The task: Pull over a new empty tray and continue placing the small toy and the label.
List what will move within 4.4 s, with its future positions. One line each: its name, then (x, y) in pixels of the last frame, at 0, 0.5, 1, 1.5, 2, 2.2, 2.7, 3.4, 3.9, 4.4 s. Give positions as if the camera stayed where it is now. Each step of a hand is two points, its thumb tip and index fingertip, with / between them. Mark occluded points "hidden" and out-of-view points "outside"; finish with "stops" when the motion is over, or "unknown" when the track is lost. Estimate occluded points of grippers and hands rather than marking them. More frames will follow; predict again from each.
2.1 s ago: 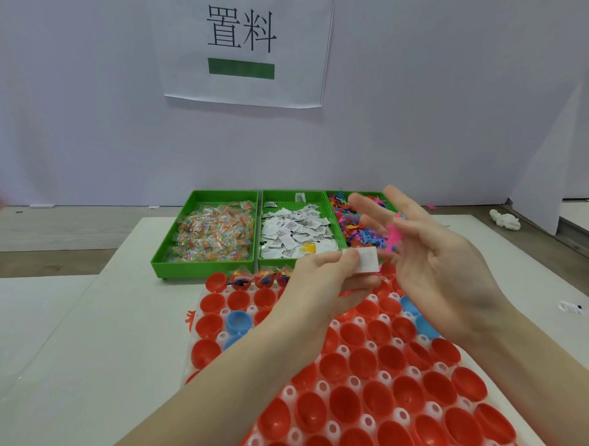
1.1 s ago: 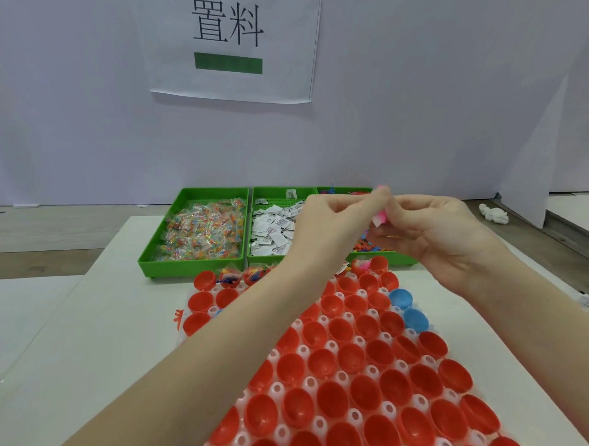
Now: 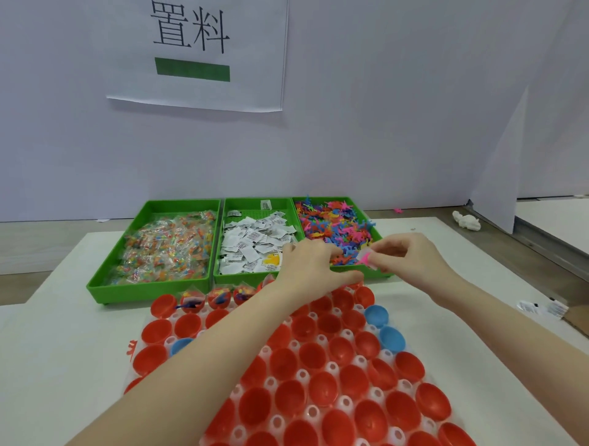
pink toy figure: (365, 260) (360, 274) (360, 273) (360, 271) (353, 281) stops
white paper label: (364, 254) hidden hidden hidden (358, 273) stops
white paper label: hidden hidden hidden hidden hidden hidden hidden (292, 259) (278, 254) (254, 244)
left hand: (365, 268)/(341, 253) (373, 281)/(349, 267) (370, 279)/(346, 276) (378, 269)/(348, 264) (166, 255)/(155, 252) (162, 263)/(153, 272) (124, 232)/(126, 240) (37, 316)/(54, 300) (35, 317)/(52, 301) (116, 296)/(102, 306)
right hand: (361, 256)/(362, 254) (358, 274)/(347, 263) (353, 279)/(347, 267) (363, 280)/(353, 261) (357, 238)/(357, 234) (348, 251)/(353, 245) (360, 239)/(364, 240) (290, 262)/(297, 260) (293, 233)/(310, 246) (223, 265)/(220, 234)

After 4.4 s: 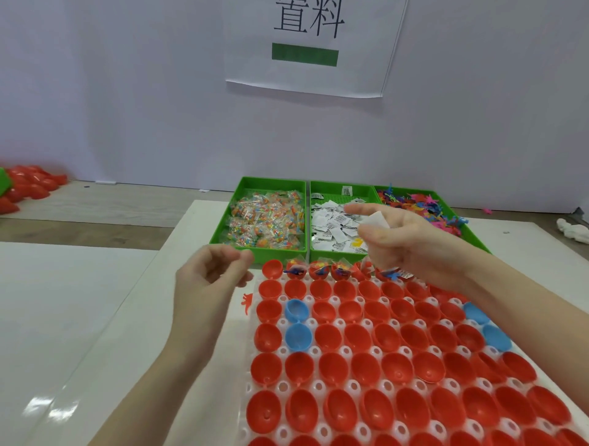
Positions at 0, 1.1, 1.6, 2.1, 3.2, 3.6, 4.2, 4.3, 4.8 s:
blue toy figure: hidden hidden (336, 290) (330, 300) (273, 299) (264, 312) stops
white paper label: (374, 223) (304, 280) (315, 295) (311, 298) (276, 306) (261, 305) (267, 306) stops
left hand: (248, 253)/(242, 259) (300, 277)/(310, 271) (319, 289)/(307, 276) (330, 302)/(314, 291) (266, 290)/(259, 298) (253, 302)/(260, 301) (226, 220)/(234, 222) (239, 221)/(239, 217) (257, 228)/(247, 231)
right hand: (347, 239)/(337, 211) (331, 257)/(308, 234) (315, 282)/(289, 212) (318, 307)/(300, 201) (278, 288)/(267, 292) (269, 303)/(254, 297) (390, 214)/(386, 212) (442, 215)/(440, 213) (450, 253)/(463, 254)

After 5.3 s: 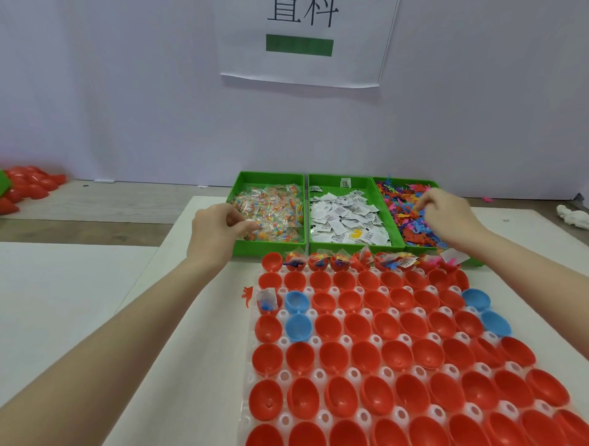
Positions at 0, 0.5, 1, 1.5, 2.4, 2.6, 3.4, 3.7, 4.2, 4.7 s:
red-orange toy figure: hidden hidden hidden hidden hidden (345, 221) (303, 254) (296, 247) (283, 234) (301, 263)
white printed paper label: hidden hidden (380, 201) (329, 203) (290, 246) (287, 250) (309, 261) (308, 270) (293, 231) (303, 256)
left hand: (259, 217)/(247, 222) (239, 212)/(236, 214) (237, 213)/(243, 212) (282, 226)/(280, 218) (291, 245)/(286, 221) (287, 250)/(280, 235) (306, 266)/(299, 239) (305, 258)/(289, 238) (289, 249)/(298, 226) (310, 280)/(294, 265)
right hand: (428, 206)/(416, 208) (359, 239)/(373, 230) (377, 197)/(396, 217) (318, 206)/(335, 213) (288, 215)/(290, 216) (330, 216)/(295, 197) (299, 228)/(301, 201) (285, 241)/(294, 207) (297, 251)/(288, 232) (300, 260)/(296, 254)

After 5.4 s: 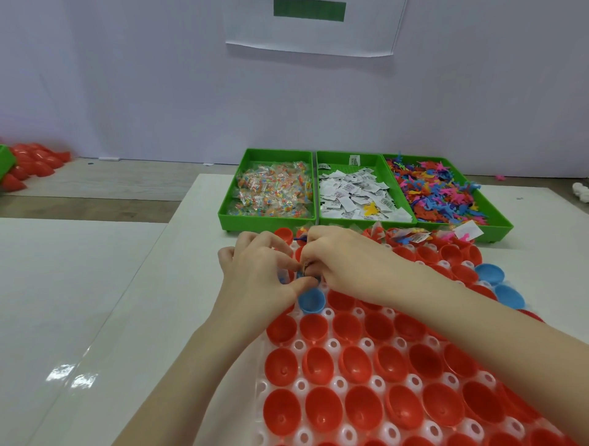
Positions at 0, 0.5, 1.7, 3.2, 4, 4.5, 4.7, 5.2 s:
yellow toy dinosaur: hidden hidden hidden hidden (414, 206) (406, 198) (388, 220) (357, 207)
white paper label: hidden hidden hidden (391, 195) (371, 221) (364, 222) (372, 220) (372, 205)
clear candy packet: hidden hidden (255, 203) (301, 218) hidden hidden hidden hidden
left hand: (320, 276)/(303, 271) (312, 277)/(293, 281) (261, 198)/(252, 197) (288, 190)/(308, 190) (377, 210)/(394, 204) (363, 218)/(385, 212) (372, 213)/(394, 209) (392, 212)/(403, 201)
right hand: (302, 265)/(303, 267) (320, 262)/(296, 257) (458, 220)/(465, 223) (385, 185)/(405, 194) (371, 201)/(371, 205) (412, 199)/(404, 185) (397, 219)/(397, 210) (370, 210)/(384, 211)

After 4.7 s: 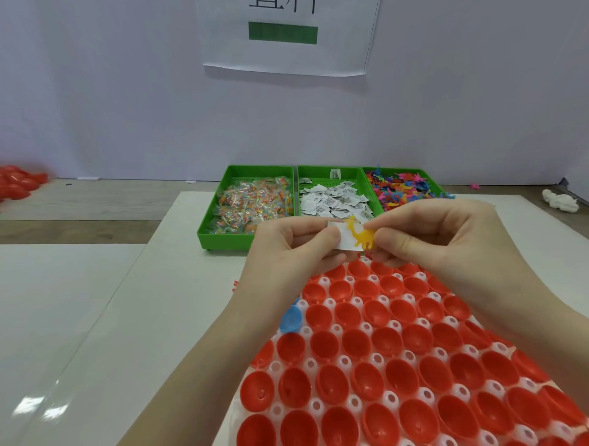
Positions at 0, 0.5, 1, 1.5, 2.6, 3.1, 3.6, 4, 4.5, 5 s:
yellow toy dinosaur: (362, 235) (331, 225) (321, 236) (325, 237) hidden (323, 294) stops
white paper label: (348, 235) (345, 223) (329, 239) (334, 253) hidden (317, 286) stops
clear candy packet: hidden hidden hidden hidden hidden hidden hidden (240, 224) (235, 210) (230, 209)
left hand: (342, 231)/(362, 227) (356, 232)/(367, 220) (330, 229)/(318, 203) (329, 243)/(349, 218) (310, 274)/(316, 262) (239, 216)/(241, 209) (251, 219)/(237, 210) (245, 217)/(241, 219) (221, 199)/(230, 193) (233, 192)/(226, 184)
right hand: (364, 238)/(361, 230) (338, 229)/(349, 231) (318, 239)/(307, 214) (324, 236)/(325, 233) (312, 279)/(297, 272) (395, 195)/(395, 199) (417, 215)/(421, 220) (434, 195)/(440, 201) (456, 207)/(452, 198) (355, 226)/(372, 218)

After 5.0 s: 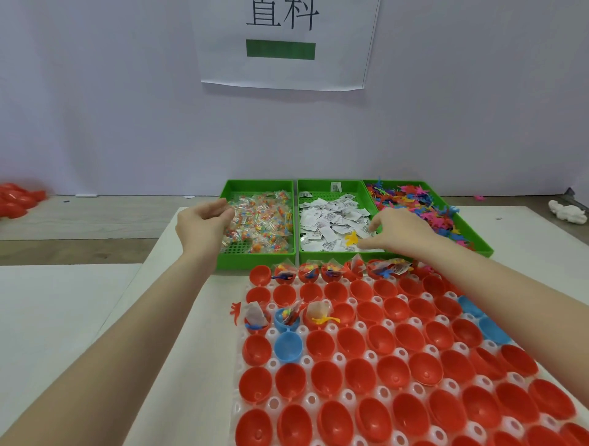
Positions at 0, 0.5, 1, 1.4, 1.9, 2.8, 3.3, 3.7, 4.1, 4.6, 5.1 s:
light blue toy dinosaur: hidden hidden hidden hidden hidden (389, 240) (367, 266) (351, 263) (345, 280) (348, 283) (347, 295)
white printed paper label: hidden (367, 224) (372, 208) (360, 197) (350, 269) (357, 258) (348, 271) (348, 264) (346, 267) (345, 276) (347, 286)
clear candy packet: (228, 227) (224, 231) (231, 230) (267, 248) hidden hidden hidden hidden hidden hidden hidden
left hand: (231, 210)/(224, 201) (231, 202)/(222, 208) (233, 215)/(233, 210) (271, 230)/(266, 226) (339, 246)/(355, 269) (369, 270)/(371, 263) (379, 286)/(378, 253) (361, 278)/(345, 231) (346, 270)/(348, 260) (338, 269)/(337, 247) (346, 305)/(336, 297)
right hand: (357, 242)/(374, 234) (371, 219)/(369, 218) (373, 213)/(393, 225) (356, 197)/(364, 203) (348, 271)/(366, 275) (398, 234)/(370, 200) (363, 255)/(365, 178) (346, 270)/(338, 243) (340, 282)/(339, 270) (345, 281)/(330, 282) (348, 291)/(335, 289)

